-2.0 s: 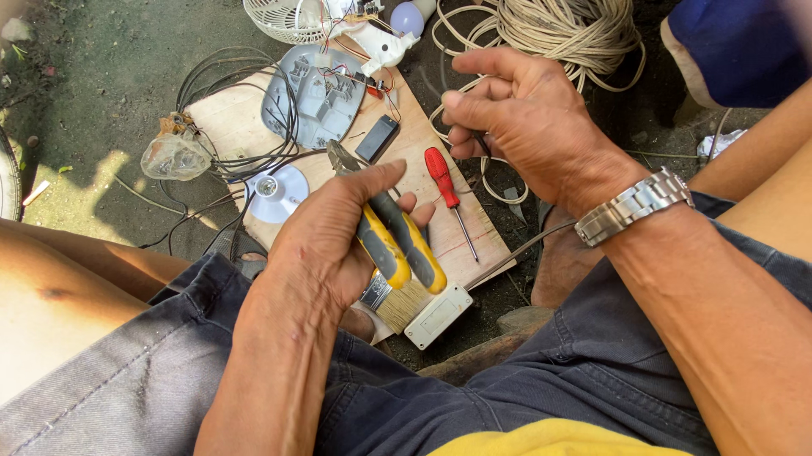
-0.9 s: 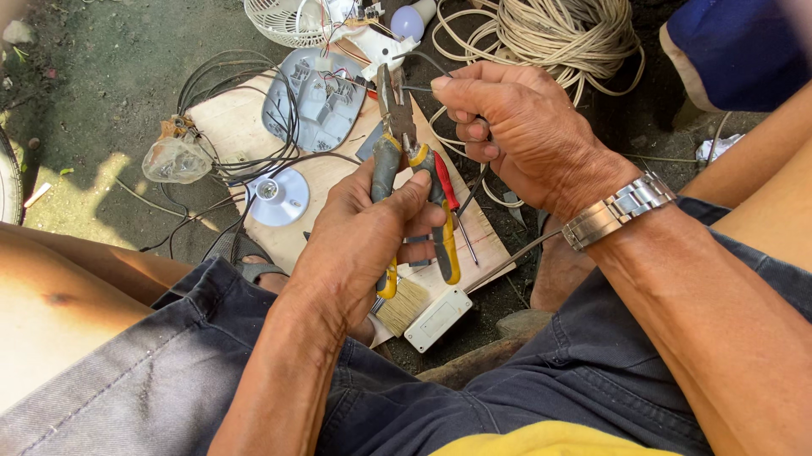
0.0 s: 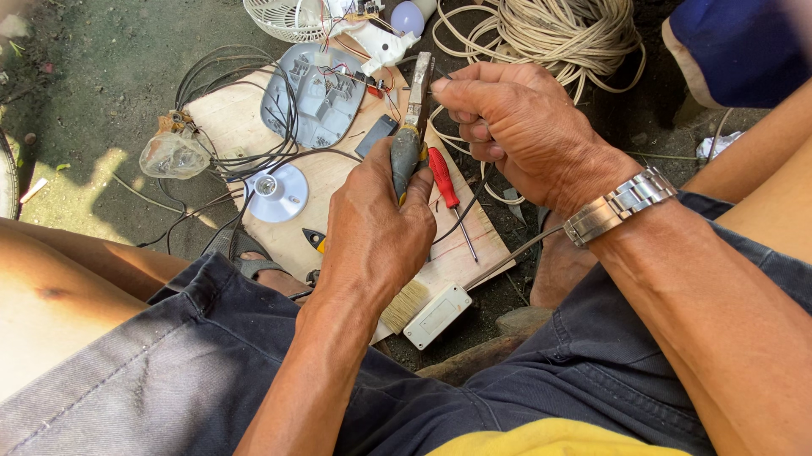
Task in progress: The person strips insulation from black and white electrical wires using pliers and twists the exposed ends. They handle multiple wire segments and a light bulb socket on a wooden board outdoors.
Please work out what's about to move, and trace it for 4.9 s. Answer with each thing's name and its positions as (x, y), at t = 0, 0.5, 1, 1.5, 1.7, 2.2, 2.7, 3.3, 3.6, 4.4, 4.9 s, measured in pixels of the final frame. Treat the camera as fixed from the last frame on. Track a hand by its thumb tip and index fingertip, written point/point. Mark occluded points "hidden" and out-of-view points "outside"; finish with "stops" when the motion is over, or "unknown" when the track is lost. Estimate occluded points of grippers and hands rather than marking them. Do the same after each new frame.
pliers with gray and yellow handles: (406, 149) (404, 150) (399, 161) (391, 179) (393, 174) (374, 178) (375, 182) (382, 181) (390, 170) (374, 178) (367, 170)
black electrical wire: (485, 139) (485, 140) (481, 135) (467, 120) (455, 131) (448, 130) (454, 136) (460, 137) (459, 127) (451, 141) (452, 130)
left hand: (425, 171)/(406, 151) (419, 167)/(401, 150) (417, 177)/(402, 168) (401, 197)/(390, 202) (400, 195)/(385, 194) (398, 190)/(390, 179) (397, 194)/(393, 183) (402, 194)/(396, 180) (407, 180)/(395, 179) (395, 187)/(392, 188) (385, 190)/(373, 179)
right hand: (442, 89)/(450, 106) (441, 90)/(445, 101) (430, 109)/(433, 114) (425, 132)/(430, 123) (429, 133)/(436, 141) (395, 134)/(445, 168) (384, 135)/(439, 160) (392, 131)/(429, 161) (393, 121)/(442, 156) (422, 111)/(405, 134) (405, 128)/(415, 152)

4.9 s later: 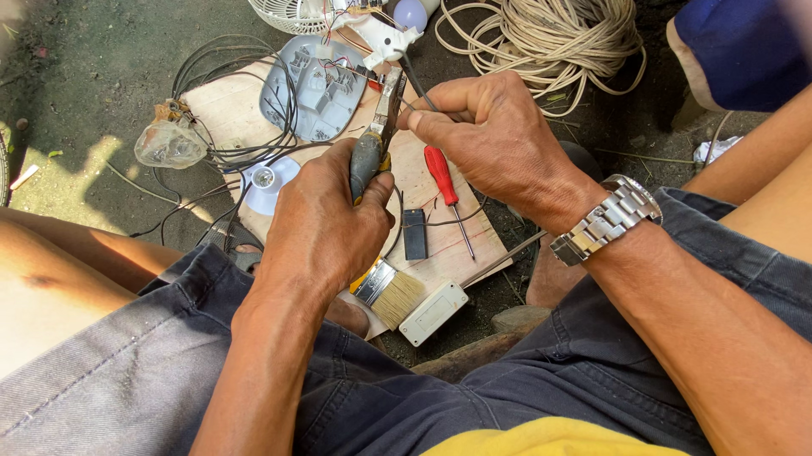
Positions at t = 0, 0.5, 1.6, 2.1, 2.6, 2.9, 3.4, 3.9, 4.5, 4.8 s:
pliers with gray and yellow handles: (369, 162) (376, 166) (380, 163) (379, 158) (366, 156) (378, 162) (387, 165) (341, 144) (290, 113) (296, 119)
black electrical wire: (457, 124) (456, 126) (453, 128) (460, 141) (443, 121) (454, 121) (465, 119) (462, 115) (438, 145) (437, 158)
left hand: (388, 182)/(375, 172) (392, 186)/(378, 167) (395, 176)/(380, 174) (392, 172)/(377, 158) (383, 174)/(371, 173) (401, 172)/(396, 193) (412, 166)/(401, 172) (365, 145)/(364, 146) (339, 95)/(322, 95) (350, 121)/(332, 113)
right hand: (410, 120)/(418, 145) (413, 123)/(417, 142) (413, 117)/(423, 129) (414, 111)/(410, 124) (387, 136)/(388, 135) (385, 114)/(435, 143) (398, 109)/(432, 133) (403, 106)/(457, 123) (416, 88)/(404, 154) (401, 124)/(409, 183)

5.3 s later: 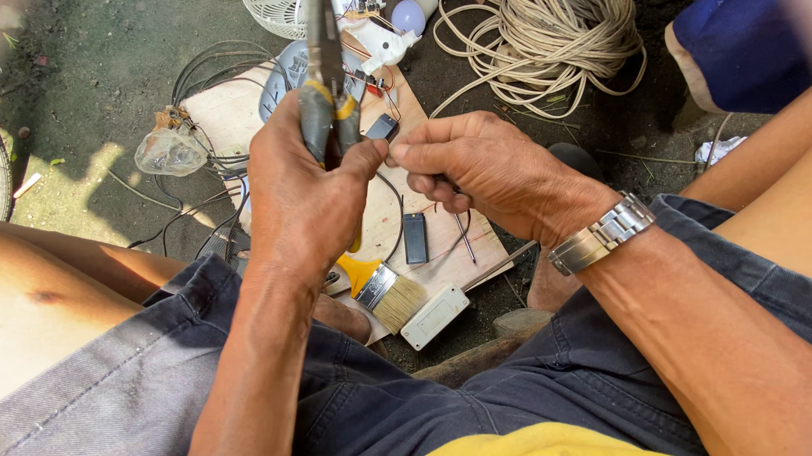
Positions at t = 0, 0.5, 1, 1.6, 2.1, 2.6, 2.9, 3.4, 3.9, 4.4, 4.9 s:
pliers with gray and yellow handles: (329, 120) (335, 124) (344, 133) (396, 165) (397, 167) (397, 172) (395, 171) stops
black electrical wire: (438, 175) (437, 184) (482, 146) (483, 143) (479, 147) (470, 137) (466, 136) (454, 155) (459, 160) (458, 163) (460, 154)
left hand: (381, 142)/(344, 134) (387, 146)/(357, 139) (381, 127)/(377, 133) (427, 174)/(410, 166) (422, 181)/(397, 153) (421, 178)/(401, 179) (424, 175)/(390, 213) (422, 176)/(395, 198) (420, 186)/(400, 201) (423, 173)/(394, 198) (417, 177)/(400, 194)
right hand: (393, 153)/(396, 174) (387, 172)/(386, 192) (439, 106)/(425, 119) (438, 93)/(429, 113) (432, 113)/(436, 131) (436, 121)/(440, 141) (434, 126)/(436, 143) (432, 124)/(434, 144) (426, 139)/(425, 150) (427, 138)/(426, 149) (424, 132)/(426, 140)

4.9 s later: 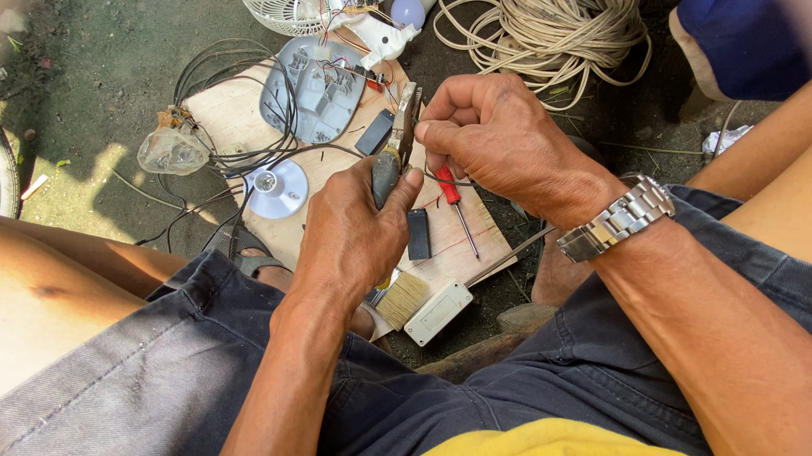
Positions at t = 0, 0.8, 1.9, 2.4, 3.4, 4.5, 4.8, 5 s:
black electrical wire: (457, 155) (457, 147) (463, 136) (454, 141) (457, 124) (463, 160) stops
left hand: (414, 178)/(398, 196) (418, 177)/(385, 202) (418, 177)/(394, 194) (408, 183)/(382, 196) (413, 162)/(420, 200) (411, 187)/(410, 189) (406, 188)/(402, 191) (407, 182)/(390, 181)
right hand: (420, 133)/(423, 142) (428, 140)/(432, 138) (421, 117)/(422, 127) (400, 127)/(427, 163) (399, 127)/(438, 145) (420, 121)/(417, 148) stops

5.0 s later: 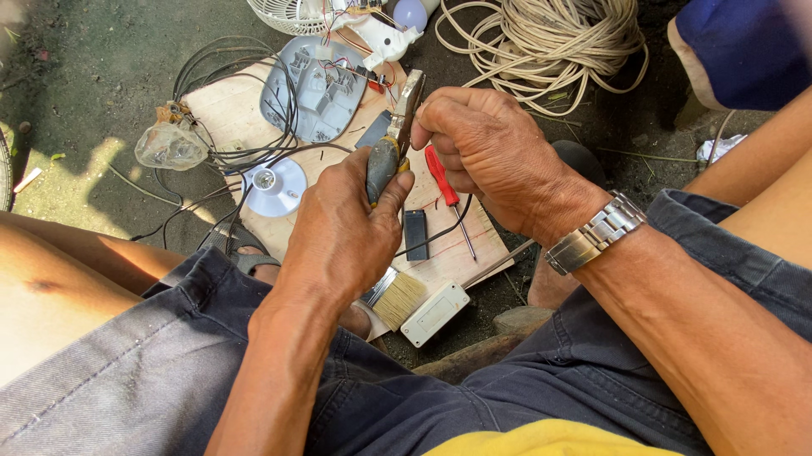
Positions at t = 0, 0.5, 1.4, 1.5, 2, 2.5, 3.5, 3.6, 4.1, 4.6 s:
pliers with gray and yellow handles: (383, 167) (380, 175) (383, 181) (383, 181) (388, 185) (384, 177) (381, 165) (378, 164) (387, 178) (371, 171)
black electrical wire: (464, 161) (464, 143) (459, 130) (459, 130) (459, 135) (463, 129) (454, 129) (444, 117) (453, 129) (464, 108)
left hand: (408, 180)/(391, 179) (406, 189)/(396, 196) (403, 197)/(390, 188) (403, 197)/(389, 190) (408, 197)/(391, 222) (408, 184)/(389, 198) (406, 175)/(384, 189) (406, 174)/(391, 197) (403, 192)/(394, 227) (402, 167)/(397, 196)
right hand: (426, 119)/(421, 146) (417, 128)/(413, 154) (426, 144)/(438, 152) (423, 144)/(436, 150) (432, 144)/(431, 147) (421, 114)/(426, 130) (405, 110)/(438, 151) (396, 116)/(435, 150) (389, 122)/(447, 151) (401, 95)/(449, 128)

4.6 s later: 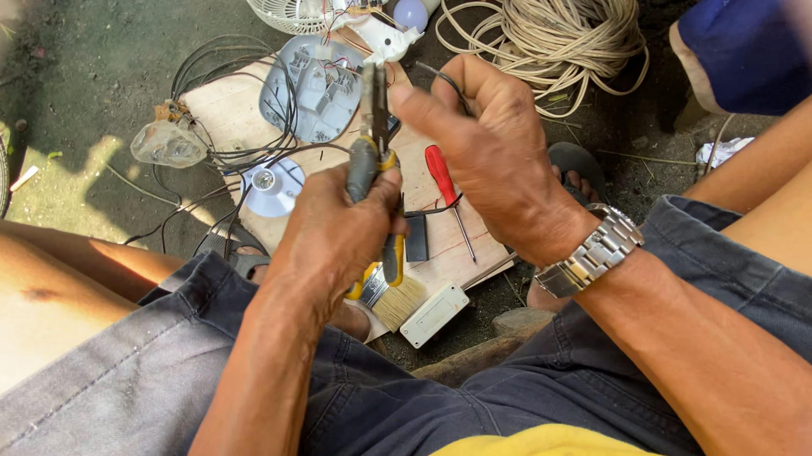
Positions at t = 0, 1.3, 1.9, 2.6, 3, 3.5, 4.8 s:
black electrical wire: (466, 108) (462, 143) (460, 142) (451, 146) (450, 145) (458, 134) (442, 129)
left hand: (403, 166)/(398, 195) (413, 169)/(398, 172) (414, 158)/(390, 192) (391, 205)/(373, 242) (399, 192)/(376, 224) (406, 178)/(386, 207) (402, 180)/(387, 199)
right hand: (403, 94)/(451, 128) (426, 101)/(430, 141) (427, 102)/(427, 139) (421, 138)/(419, 146) (420, 136)/(423, 145) (414, 112)/(412, 137) (395, 121)/(416, 153)

